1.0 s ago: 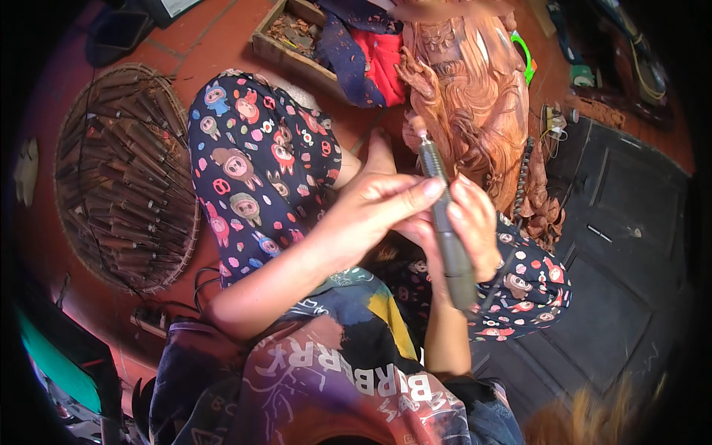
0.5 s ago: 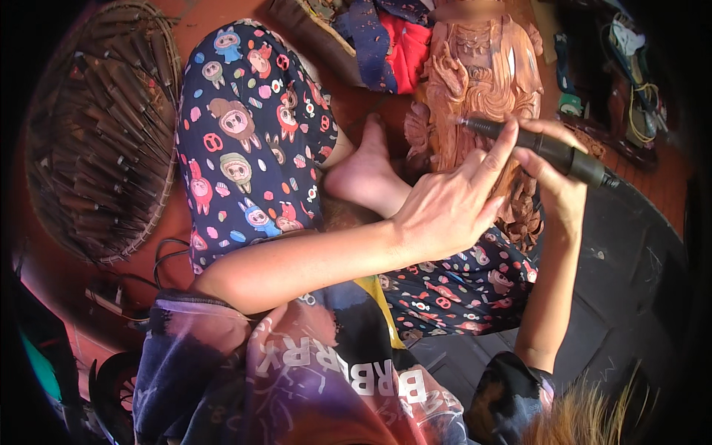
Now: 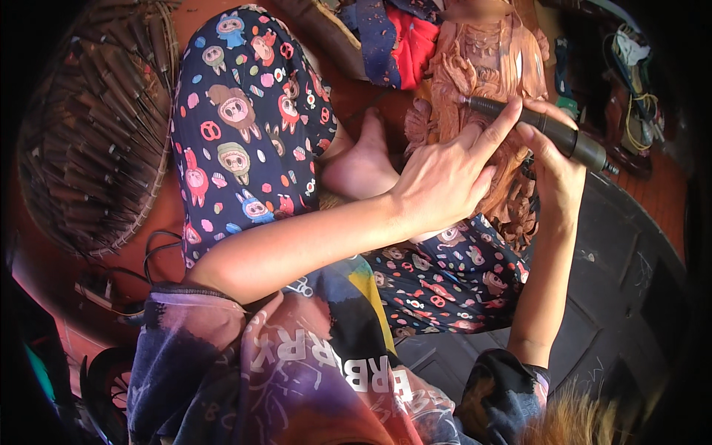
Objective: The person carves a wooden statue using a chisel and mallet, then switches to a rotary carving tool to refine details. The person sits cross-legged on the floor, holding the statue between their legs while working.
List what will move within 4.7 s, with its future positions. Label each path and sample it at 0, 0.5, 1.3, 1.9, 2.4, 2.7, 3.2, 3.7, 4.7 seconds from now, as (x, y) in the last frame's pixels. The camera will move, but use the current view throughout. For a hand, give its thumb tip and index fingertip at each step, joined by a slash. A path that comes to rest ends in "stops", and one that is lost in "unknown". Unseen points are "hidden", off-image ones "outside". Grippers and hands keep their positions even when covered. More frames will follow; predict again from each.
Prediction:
black rotary carving tool: (542, 128) (548, 123) (525, 102) (538, 89) (517, 117) (540, 119) (543, 96) (551, 107) (536, 130)
left hand: (490, 174)/(507, 99) (487, 178)/(496, 92) (472, 158)/(454, 69) (485, 156)/(464, 63) (469, 172)/(446, 83) (481, 182)/(471, 93) (490, 177)/(487, 86) (491, 171)/(502, 92) (474, 174)/(497, 107)
right hand: (524, 128)/(528, 102) (518, 126)/(524, 99) (488, 102)/(486, 65) (494, 86)/(499, 56) (477, 108)/(475, 68) (499, 115)/(502, 83) (518, 94)/(514, 76) (527, 106)/(524, 81) (512, 133)/(517, 105)

